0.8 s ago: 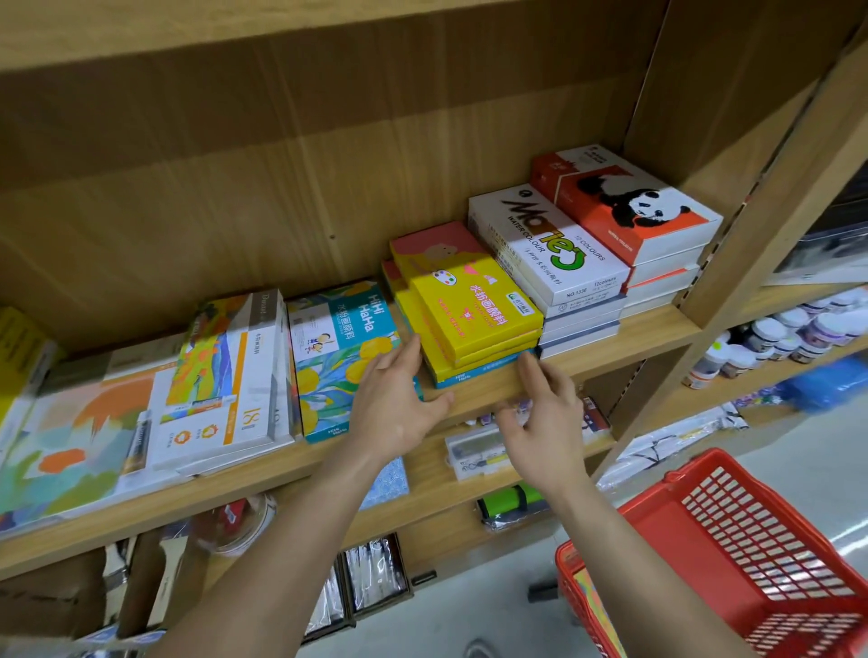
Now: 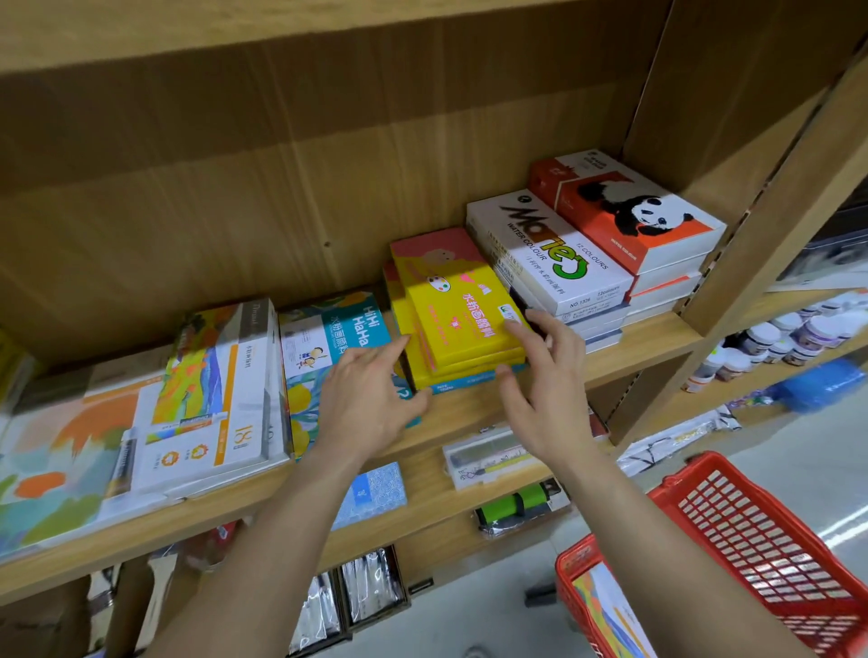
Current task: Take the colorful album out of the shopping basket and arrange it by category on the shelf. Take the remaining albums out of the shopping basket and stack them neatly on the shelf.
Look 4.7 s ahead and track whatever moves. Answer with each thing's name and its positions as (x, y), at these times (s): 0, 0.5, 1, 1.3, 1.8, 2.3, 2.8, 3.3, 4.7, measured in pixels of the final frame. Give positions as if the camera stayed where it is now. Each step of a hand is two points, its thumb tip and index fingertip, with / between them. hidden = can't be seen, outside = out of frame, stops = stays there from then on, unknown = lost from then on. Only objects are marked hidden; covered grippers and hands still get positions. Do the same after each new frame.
stack of yellow and pink paint boxes: (456, 307) (456, 307) (497, 364) (499, 372) (421, 355) (463, 309) (469, 300) stops
teal HiHi HaHa paint box: (339, 361) (338, 365) (357, 409) (356, 409) (355, 421) (392, 339) (400, 344) stops
colorful white and orange album: (613, 610) (613, 610) (613, 610) (613, 610) (613, 610) (613, 610) (613, 610) (613, 625) (424, 516)
left hand: (437, 387)/(404, 329) (432, 391)/(401, 337) (462, 473)/(440, 405) (404, 507)/(386, 437) (361, 509)/(322, 445) (432, 401)/(408, 357) (532, 587)/(528, 544) (596, 572)/(588, 524) (271, 543)/(269, 489)
right hand: (508, 364)/(510, 326) (494, 392)/(556, 328) (550, 385)/(568, 394) (540, 397)/(548, 402) (446, 370)/(465, 378) (539, 363)/(536, 357) (635, 574)/(644, 580) (630, 636)/(652, 634) (449, 498)/(453, 535)

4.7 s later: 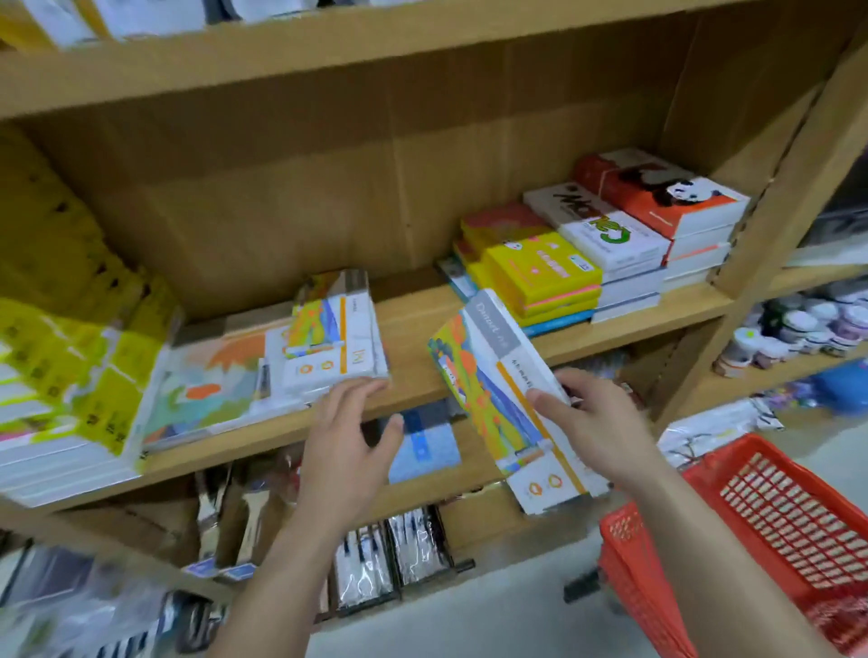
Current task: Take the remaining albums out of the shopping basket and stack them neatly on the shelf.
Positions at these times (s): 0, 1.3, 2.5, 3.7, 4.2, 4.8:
colorful white and orange album: (509, 400) (413, 303) (446, 356) (377, 298) (425, 288) (442, 273)
stack of colorful white and orange albums: (330, 332) (345, 332) (342, 327) (386, 366) (433, 355) (457, 331)
pink gouache box: hidden hidden hidden (318, 316) (371, 322) (396, 288)
left hand: (394, 416)/(387, 385) (339, 384)/(317, 348) (346, 383)/(321, 349) (378, 376)/(345, 318) (412, 361)/(362, 320) (448, 339)/(421, 312)
right hand: (529, 386)/(533, 409) (380, 359)/(371, 353) (454, 386)/(486, 381) (412, 326)/(402, 314) (466, 319)/(450, 300) (489, 342)/(499, 307)

